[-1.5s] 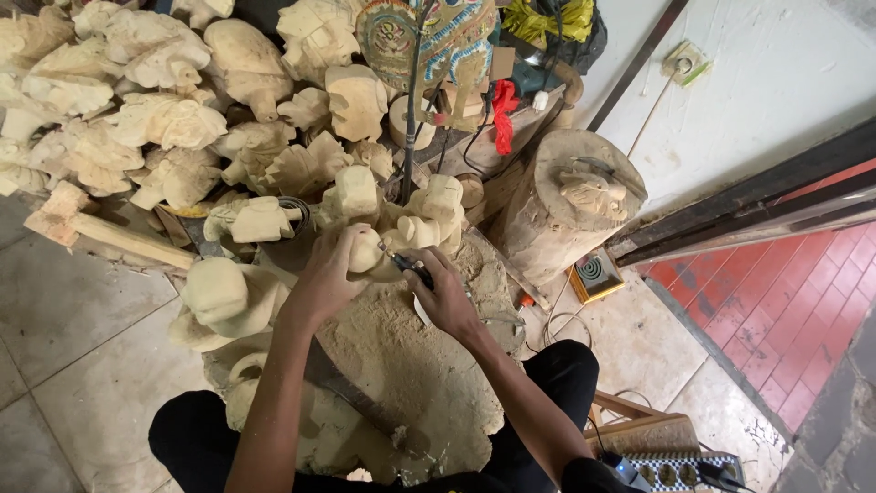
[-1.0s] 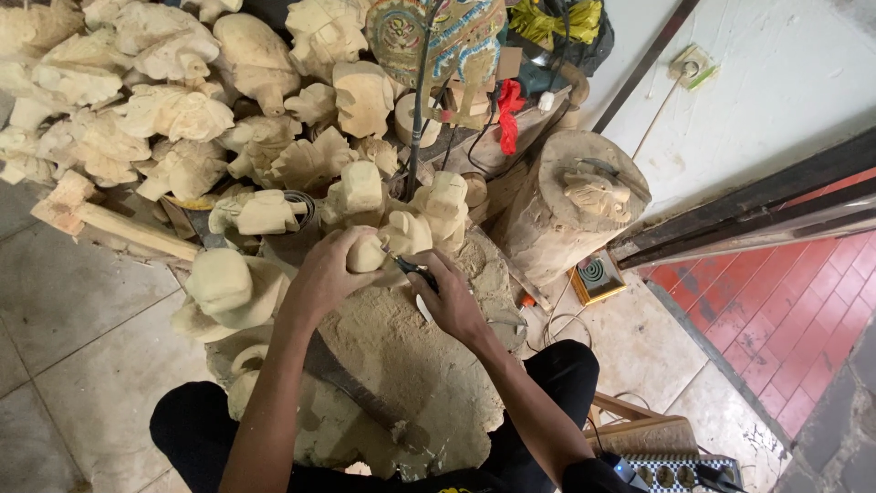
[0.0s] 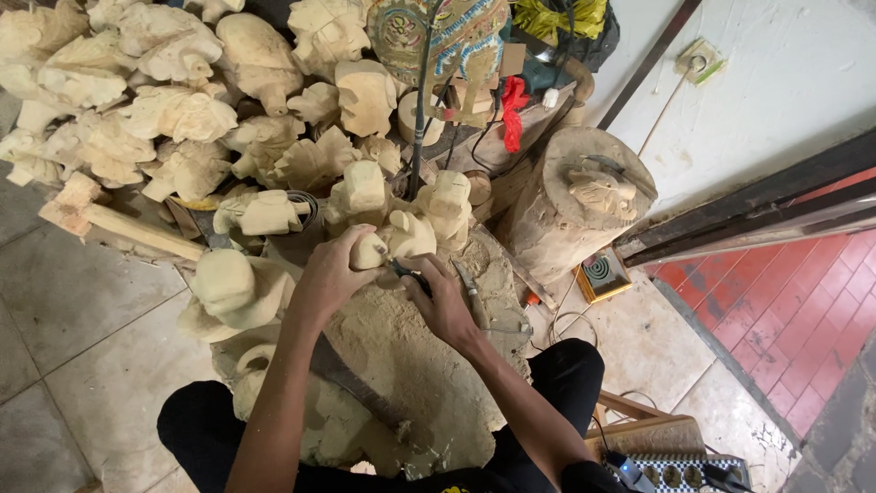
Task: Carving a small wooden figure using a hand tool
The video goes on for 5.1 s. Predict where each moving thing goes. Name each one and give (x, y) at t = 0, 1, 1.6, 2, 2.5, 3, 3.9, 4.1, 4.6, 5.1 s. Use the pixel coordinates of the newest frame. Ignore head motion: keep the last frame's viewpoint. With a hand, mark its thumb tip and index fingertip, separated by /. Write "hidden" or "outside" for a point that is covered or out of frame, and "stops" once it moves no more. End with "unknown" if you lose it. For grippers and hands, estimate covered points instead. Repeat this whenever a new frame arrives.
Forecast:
black corded rotary carving tool: (413, 277) (410, 282) (429, 264) (432, 259) (428, 258) (422, 255) (419, 253) (420, 249) (429, 248) (438, 249)
left hand: (389, 271)/(377, 228) (384, 266)/(374, 222) (399, 272)/(367, 238) (392, 245)/(369, 202) (409, 250)/(370, 208) (405, 244)/(370, 200) (411, 245)/(378, 195) (416, 248)/(382, 203) (418, 244)/(385, 196) (416, 240)/(380, 201)
right hand: (403, 278)/(397, 262) (396, 277)/(389, 265) (415, 265)/(415, 250) (418, 257)/(416, 245) (414, 255)/(412, 242) (410, 252)/(407, 238) (408, 255)/(402, 241) (406, 252)/(401, 243) (412, 254)/(410, 244) (420, 252)/(418, 242)

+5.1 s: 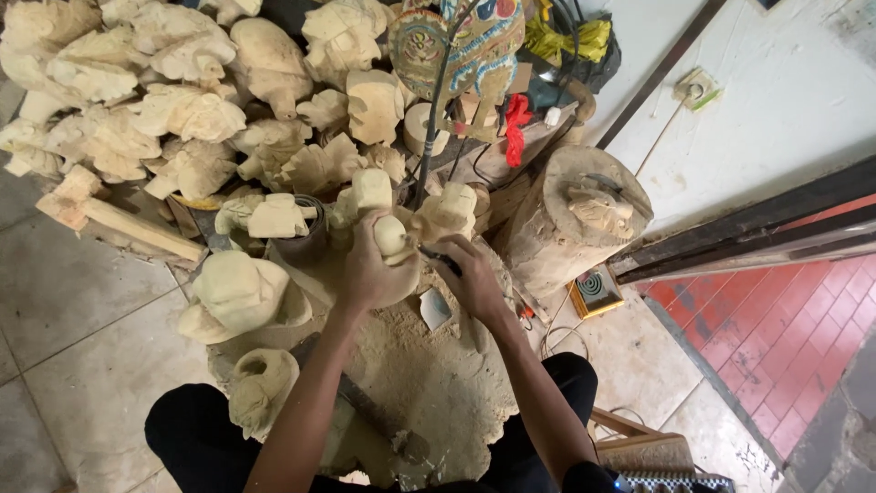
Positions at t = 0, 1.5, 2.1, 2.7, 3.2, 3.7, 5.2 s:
black corded rotary carving tool: (445, 262) (425, 284) (431, 281) (421, 290) (420, 284) stops
left hand: (423, 252)/(390, 212) (378, 230)/(375, 213) stops
right hand: (428, 264)/(425, 254) (417, 278)/(411, 265) (423, 275)/(418, 263) (409, 289)/(405, 277) (407, 284)/(403, 273) (401, 291)/(395, 281) (393, 295)/(387, 288)

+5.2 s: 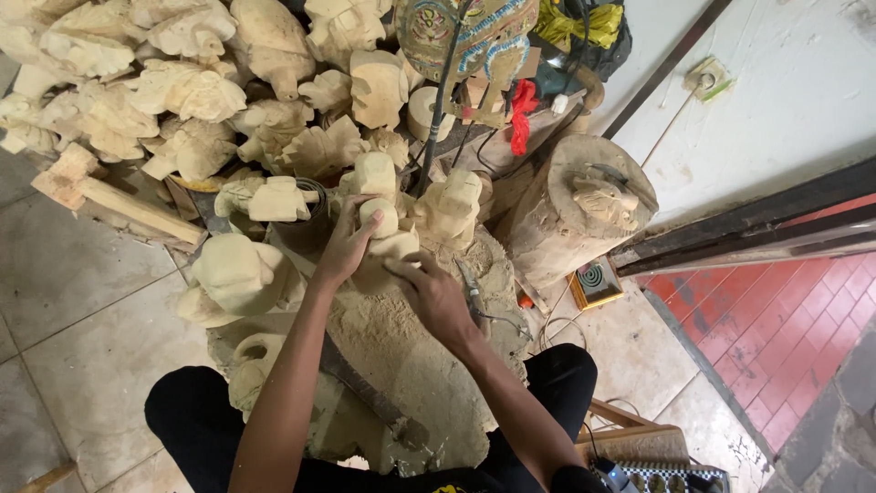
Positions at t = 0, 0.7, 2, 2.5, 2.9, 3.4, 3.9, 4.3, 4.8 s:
small pale wooden puppet head: (383, 246) (382, 248) (390, 252) (393, 253) (394, 253) (393, 254) (393, 263) stops
black corded rotary carving tool: (416, 271) (417, 278) (443, 273) (442, 274) (439, 276) (434, 282) (472, 264) (461, 262) (468, 257)
left hand: (379, 211)/(378, 201) (380, 210)/(376, 200) (379, 212)/(377, 199) (375, 212)/(377, 202) (374, 212)/(378, 200) (375, 212)/(376, 198) (393, 249)/(386, 223) (397, 265)/(394, 236) (398, 269)/(391, 237)
right hand: (395, 280)/(389, 273) (408, 278)/(404, 262) (426, 261)/(427, 251) (425, 271)/(424, 257) (420, 275)/(419, 260) (414, 283)/(413, 266) (452, 273)/(459, 248) (453, 290)/(456, 249) (467, 294)/(459, 245)

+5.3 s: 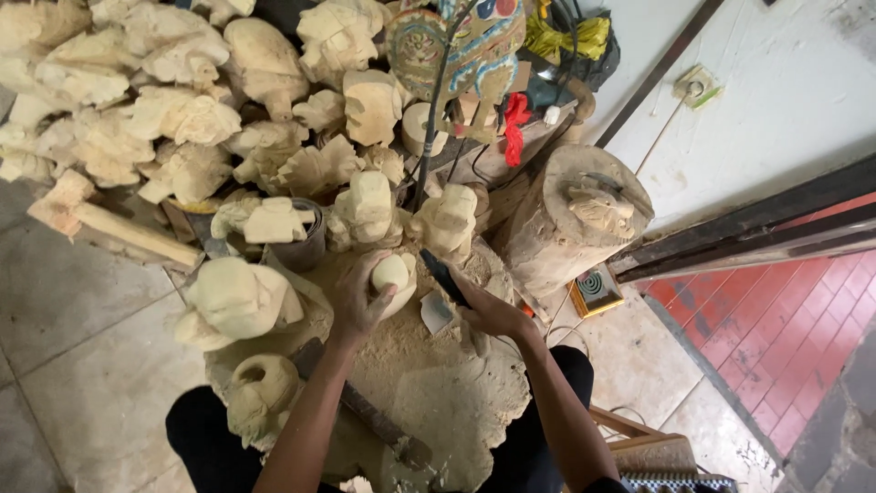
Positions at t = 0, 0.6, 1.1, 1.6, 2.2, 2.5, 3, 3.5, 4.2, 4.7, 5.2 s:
small gray-white piece of sandpaper: (435, 314) (435, 314) (429, 303) (404, 272) (404, 256) (407, 257) (410, 258) (402, 264) (392, 271) (401, 262) (399, 269)
left hand: (393, 286)/(385, 254) (395, 284)/(387, 253) (384, 265)/(369, 238) (373, 254)/(364, 240) (359, 245)/(352, 245) (362, 247)/(356, 245) (365, 246)/(357, 245) (370, 247)/(362, 249) (367, 248)/(360, 247) (367, 243)/(361, 244) (366, 243)/(359, 251)
right hand: (459, 308)/(441, 256) (441, 312)/(433, 276) (432, 318)/(429, 301) (389, 304)/(392, 281) (401, 271)/(390, 260) (415, 267)/(402, 256) (421, 268)/(407, 258) (411, 275)/(403, 277) (396, 291)/(382, 283) (396, 282)/(383, 271) (397, 292)/(395, 281)

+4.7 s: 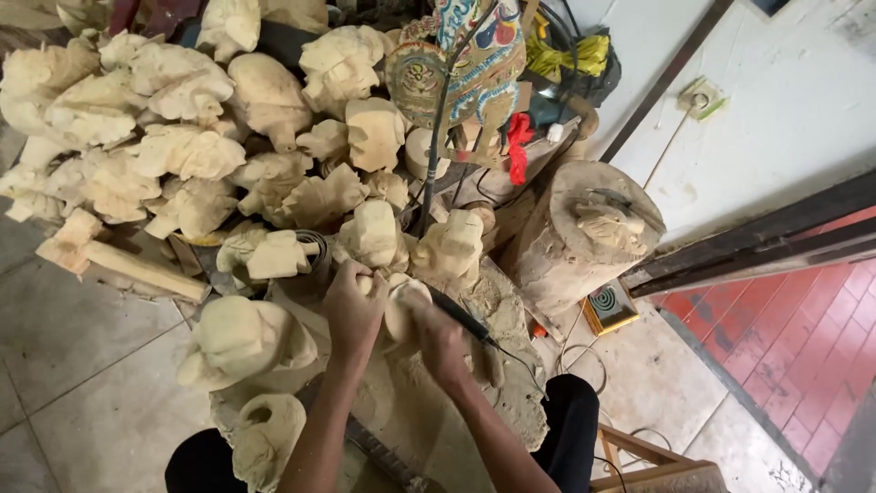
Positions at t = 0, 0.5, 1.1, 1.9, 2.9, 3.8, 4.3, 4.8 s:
right hand: (405, 313)/(391, 302) (405, 324)/(403, 313) (425, 298)/(410, 289) (422, 308)/(411, 300) (413, 312)/(400, 295) (433, 301)/(417, 298) (432, 303)/(421, 291) (431, 293)/(430, 318)

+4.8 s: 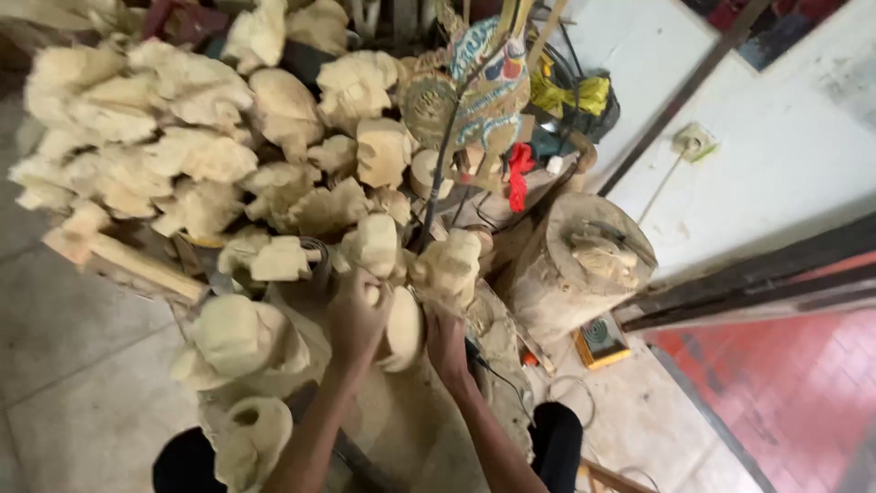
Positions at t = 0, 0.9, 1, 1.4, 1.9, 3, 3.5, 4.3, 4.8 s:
small pale wooden puppet head: (398, 323) (390, 306) (388, 321) stops
small gray-white piece of sandpaper: (410, 298) (392, 296) (403, 297) (424, 301) (418, 307) hidden (425, 304) hidden hidden
left hand: (384, 284)/(376, 286) (374, 279)/(368, 280) (373, 288)/(365, 289) (380, 286)/(376, 284) (383, 316)/(372, 306) (403, 350)/(374, 300) (409, 349)/(377, 292) stops
right hand: (430, 303)/(428, 328) (401, 315)/(387, 307) (402, 305)/(398, 318) (441, 313)/(430, 300) (426, 322)/(413, 313) (425, 328)/(416, 319) (422, 329)/(413, 315) (413, 321)/(399, 303) (418, 326)/(403, 315)

